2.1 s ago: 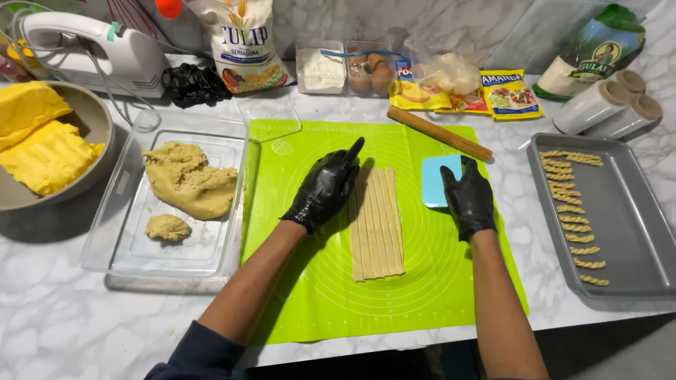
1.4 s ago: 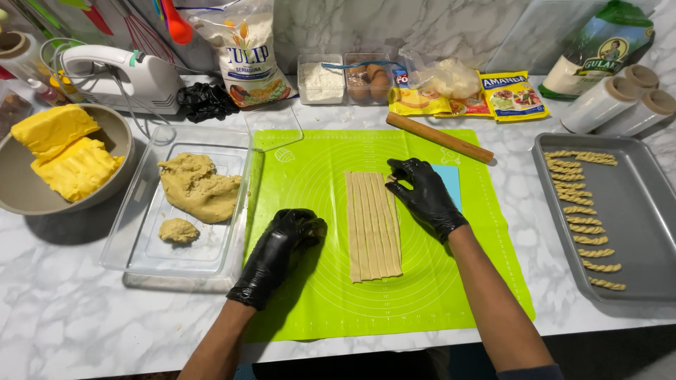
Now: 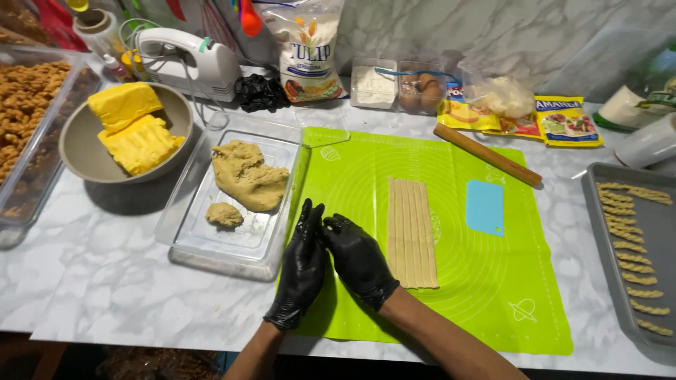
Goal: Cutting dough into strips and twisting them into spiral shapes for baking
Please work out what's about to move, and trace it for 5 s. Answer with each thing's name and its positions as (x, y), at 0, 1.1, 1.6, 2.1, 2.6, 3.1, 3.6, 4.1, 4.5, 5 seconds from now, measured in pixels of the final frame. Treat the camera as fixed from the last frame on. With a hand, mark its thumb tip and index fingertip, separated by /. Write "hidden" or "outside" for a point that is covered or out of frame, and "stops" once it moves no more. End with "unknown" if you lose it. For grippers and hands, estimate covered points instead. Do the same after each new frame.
small lump of dough scraps: (326, 227) hidden (340, 164) stops
dough strip: (392, 233) (392, 233) (392, 233) (392, 233) (395, 233) (396, 233) (396, 227) (406, 236) (352, 222) (344, 223)
left hand: (319, 243)/(323, 208) (342, 163)/(351, 134) (366, 198)/(382, 172) (400, 303)/(395, 267) (392, 279)/(385, 286) (385, 286)/(395, 283) (383, 277)/(389, 269) (383, 275)/(388, 268) (345, 268)/(352, 263) (353, 292)/(358, 276)
right hand: (327, 238)/(321, 229) (427, 183)/(421, 175) (390, 180)/(392, 174) (388, 183)/(388, 171) (388, 180)/(385, 172) (400, 184)/(393, 171) (404, 182)/(397, 175) (421, 206)/(412, 195) (357, 177)/(350, 168) (444, 264)/(436, 246)

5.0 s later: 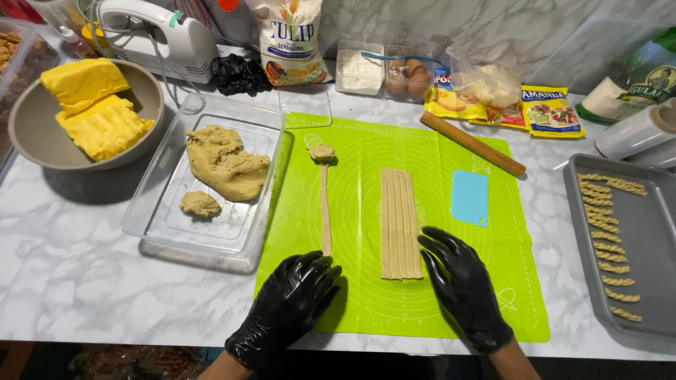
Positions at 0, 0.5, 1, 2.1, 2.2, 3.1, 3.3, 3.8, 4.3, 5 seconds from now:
dough strip: (384, 224) (384, 224) (384, 224) (384, 224) (384, 224) (387, 224) (388, 222) (388, 217) (343, 217) (341, 224)
left hand: (334, 285)/(339, 268) (316, 281)/(329, 266) (325, 278)/(330, 269) (366, 280)/(383, 270) (380, 273)/(385, 269) (383, 273)/(390, 268) (388, 266)/(390, 262) (380, 259)/(383, 253) (344, 277)/(350, 267) (376, 279)/(380, 272)
right hand: (427, 255)/(419, 237) (431, 268)/(424, 249) (419, 262)/(411, 242) (393, 176)/(389, 161) (385, 174)/(386, 161) (387, 170)/(388, 165) (390, 168)/(389, 164) (397, 168)/(397, 164) (352, 161)/(348, 159) (394, 167)/(392, 160)

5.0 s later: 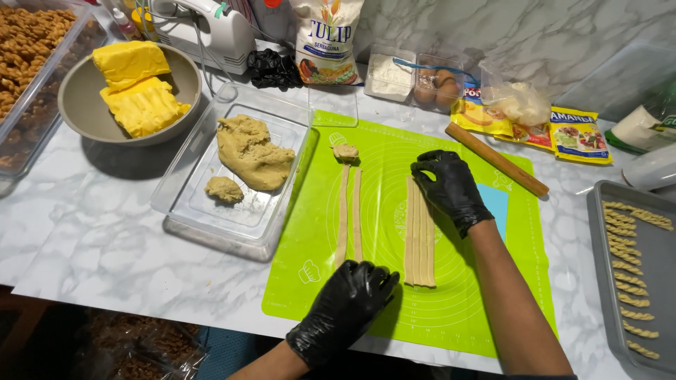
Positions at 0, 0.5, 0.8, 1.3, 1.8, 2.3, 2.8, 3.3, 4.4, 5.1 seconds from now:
dough strip: (410, 229) (411, 229) (411, 224) (372, 220) (369, 232) stops
dough strip: (417, 230) (417, 230) (417, 230) (417, 230) (417, 230) (419, 231) (419, 223) (330, 218) (330, 226) (330, 226)
dough strip: (424, 231) (424, 231) (424, 231) (424, 231) (424, 231) (424, 231) (424, 231) (424, 231) (425, 233) (400, 227)
left hand: (387, 280)/(392, 274) (395, 271)/(406, 270) (403, 277)/(410, 268) (364, 281)/(376, 272) (395, 291)/(392, 284) (410, 271)/(406, 284) (407, 273)/(411, 271) (330, 270)/(336, 264) (421, 274)/(413, 287) (398, 282)/(403, 277)
right hand: (413, 173)/(412, 167) (411, 180)/(414, 176) (416, 180)/(419, 173) (380, 171)/(380, 171) (416, 170)/(414, 166) (415, 182)/(418, 179) (424, 177)/(427, 171) (338, 168)/(339, 164) (425, 183)/(424, 179) (420, 179)/(419, 179)

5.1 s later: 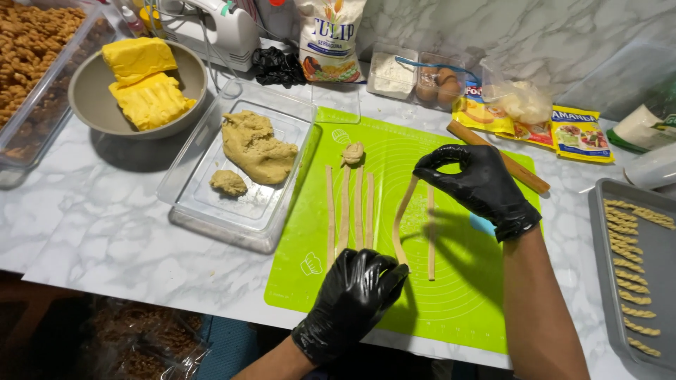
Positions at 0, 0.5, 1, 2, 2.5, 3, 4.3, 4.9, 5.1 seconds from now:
blue plastic dough scraper: (484, 221) (484, 221) (487, 198) (504, 202) (507, 199) (543, 200) (550, 208) stops
wooden rolling pin: (500, 156) (500, 156) (500, 156) (500, 156) (498, 152) (500, 150) (504, 142) stops
dough strip: (398, 220) (317, 222) stops
dough strip: (431, 228) (431, 228) (431, 228) (431, 228) (431, 228) (431, 228) (447, 229) (480, 234) (485, 238)
left hand: (395, 272)/(401, 267) (297, 374)/(298, 363) (396, 330)/(399, 308) unknown
right hand: (418, 173)/(417, 172) (315, 173)/(316, 166) (469, 197)/(475, 187) (482, 217)/(513, 196) (525, 218)/(533, 195) (527, 201)/(539, 191) (467, 193)/(463, 186) (497, 270)/(497, 241) (502, 266)/(502, 247)

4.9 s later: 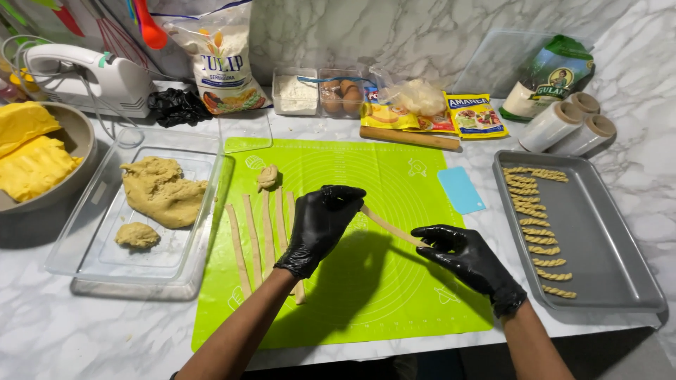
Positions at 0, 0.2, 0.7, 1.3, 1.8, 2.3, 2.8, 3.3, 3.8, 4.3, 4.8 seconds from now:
dough strip: (392, 229) (403, 231) (394, 230) (395, 231) (397, 231) (397, 230) (394, 231) (398, 236) (379, 249) (385, 264) (389, 224)
left hand: (363, 203)/(361, 194) (364, 213)/(364, 204) (353, 219)/(355, 214) (347, 217)/(351, 213) (346, 220)/(345, 218) (343, 218)/(349, 213) (345, 219)/(347, 222) (338, 215)/(343, 217) (338, 220)/(347, 222) (340, 230)/(344, 229) (328, 212)/(337, 210)
right hand: (419, 259)/(416, 231) (427, 253)/(425, 235) (431, 250)/(435, 241) (439, 240)/(438, 232) (447, 248)/(443, 236) (466, 263)/(444, 232) (410, 257)/(440, 223) (411, 293)/(445, 254) (384, 305)/(419, 261) (442, 308)/(429, 283) (447, 250)/(434, 227)

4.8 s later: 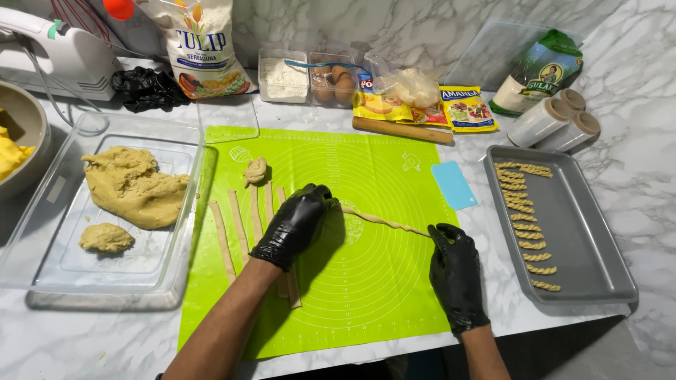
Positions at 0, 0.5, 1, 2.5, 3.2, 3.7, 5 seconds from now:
dough strip: (384, 222) (379, 229) (381, 245) (379, 246) (374, 231) (370, 241) (360, 267)
left hand: (321, 209)/(331, 207) (329, 213)/(331, 193) (327, 225)/(339, 227) (316, 223)/(329, 227) (317, 216)/(320, 220) (319, 218)/(318, 217) (312, 240)/(320, 232)
right hand: (442, 248)/(430, 225) (381, 247)/(408, 216) (376, 280)/(402, 242) (435, 262)/(430, 247) (380, 265)/(402, 226) (378, 284)/(400, 240) (347, 316)/(364, 267)

